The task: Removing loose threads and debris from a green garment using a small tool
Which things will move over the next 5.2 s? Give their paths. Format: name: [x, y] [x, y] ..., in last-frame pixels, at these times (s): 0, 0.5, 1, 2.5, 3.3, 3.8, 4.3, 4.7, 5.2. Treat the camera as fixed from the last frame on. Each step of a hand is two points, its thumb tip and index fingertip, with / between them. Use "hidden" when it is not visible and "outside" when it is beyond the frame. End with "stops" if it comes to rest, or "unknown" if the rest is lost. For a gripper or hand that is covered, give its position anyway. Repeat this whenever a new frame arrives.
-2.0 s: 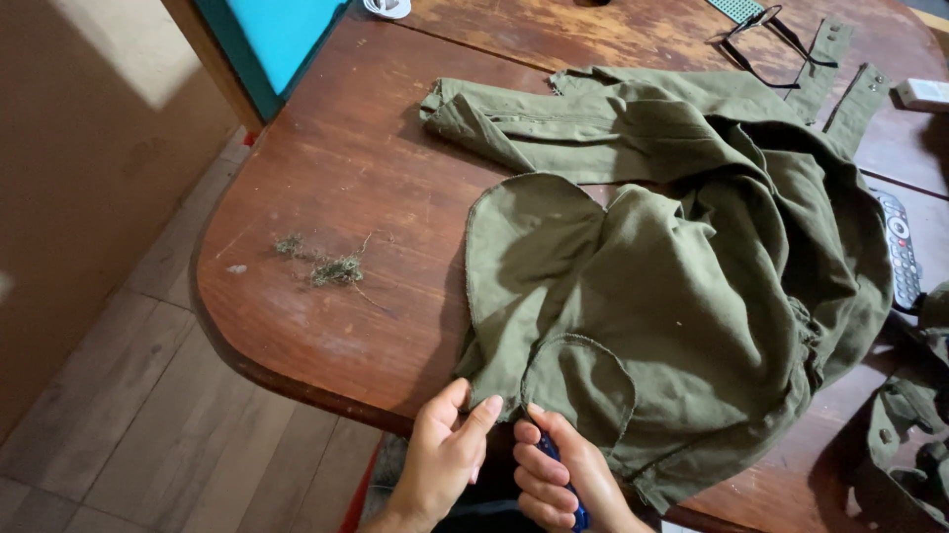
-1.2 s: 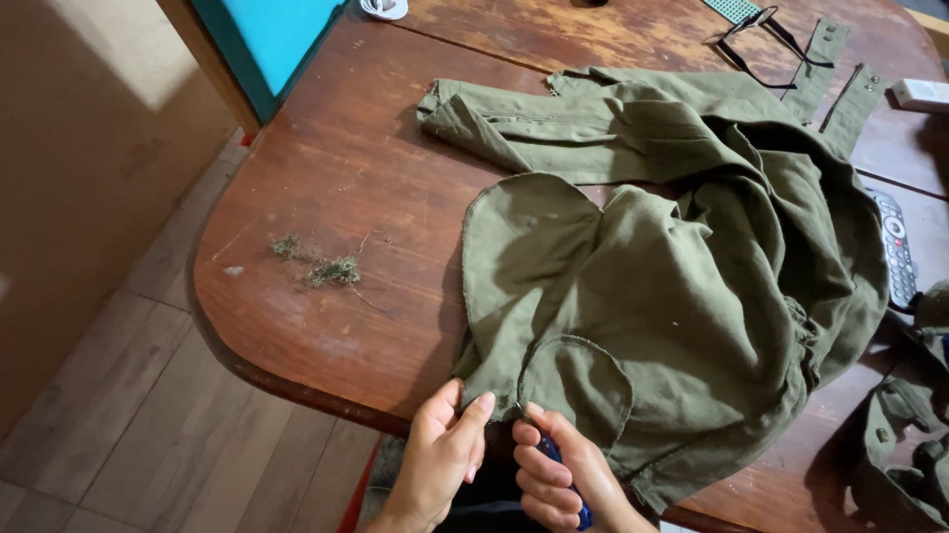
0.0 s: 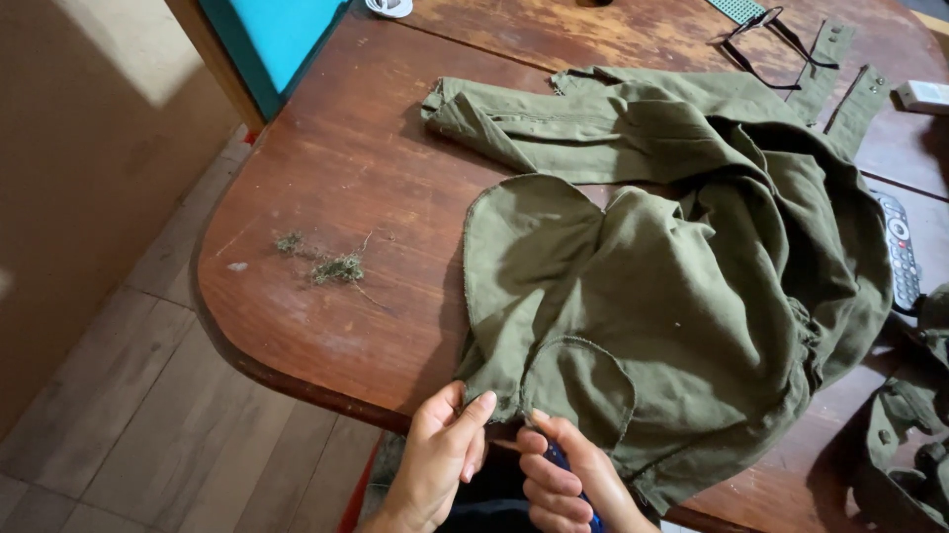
blue thread snips: [559, 462] [557, 452] [555, 459] [555, 461] [563, 461] [554, 461] [546, 462] [584, 453] [605, 373]
left hand: [493, 394]/[476, 422] [490, 392]/[468, 421] [492, 394]/[475, 424] [491, 395]/[483, 409] [490, 395]/[477, 411] [491, 398]/[483, 420] [493, 403]/[479, 426] [487, 391]/[473, 414] [565, 399]/[561, 360]
right hand: [534, 413]/[538, 448] [533, 407]/[543, 438] [529, 417]/[536, 447] [527, 409]/[534, 445] [539, 411]/[543, 448] [528, 417]/[534, 450] [522, 411]/[525, 450] [570, 403]/[558, 450] [570, 368]/[574, 358]

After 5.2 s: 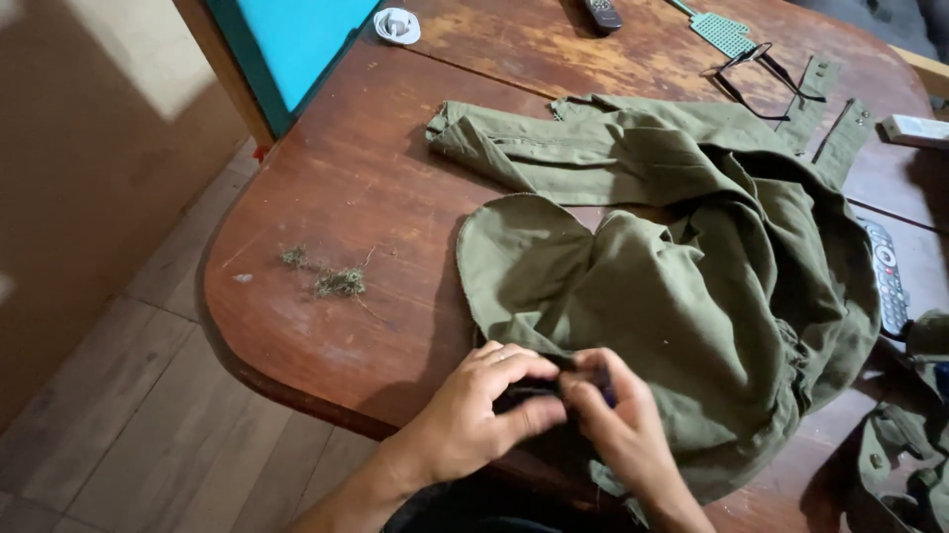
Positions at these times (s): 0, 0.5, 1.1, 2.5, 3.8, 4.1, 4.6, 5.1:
blue thread snips: [602, 388] [616, 391] [637, 376] [631, 380] [612, 413] [610, 424] [603, 427] [630, 428]
left hand: [562, 412]/[559, 373] [524, 387]/[519, 395] [568, 337]/[559, 345] [575, 347]/[565, 358] [580, 366]/[574, 366] [569, 355]/[552, 372] [570, 353]/[551, 372] [556, 439]/[530, 475]
right hand: [568, 382]/[572, 372] [594, 372]/[597, 383] [575, 373]/[594, 341] [570, 372]/[580, 369] [568, 385]/[577, 382] [566, 392]/[570, 393] [563, 388]/[568, 394] [566, 415]/[573, 402]

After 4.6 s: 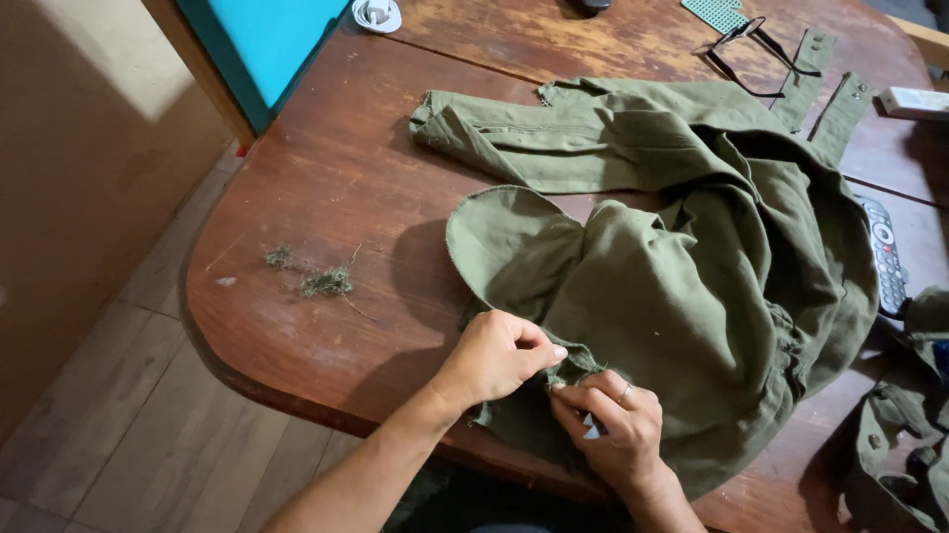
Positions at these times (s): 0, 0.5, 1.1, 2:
blue thread snips: [598, 425] [624, 426] [561, 382] [607, 395]
left hand: [562, 350]/[543, 369] [547, 442]/[522, 478] [542, 393]/[549, 424] [551, 428]/[544, 432]
right hand: [556, 386]/[561, 392] [558, 415]/[565, 401] [541, 397]/[540, 387] [557, 400]/[562, 405]

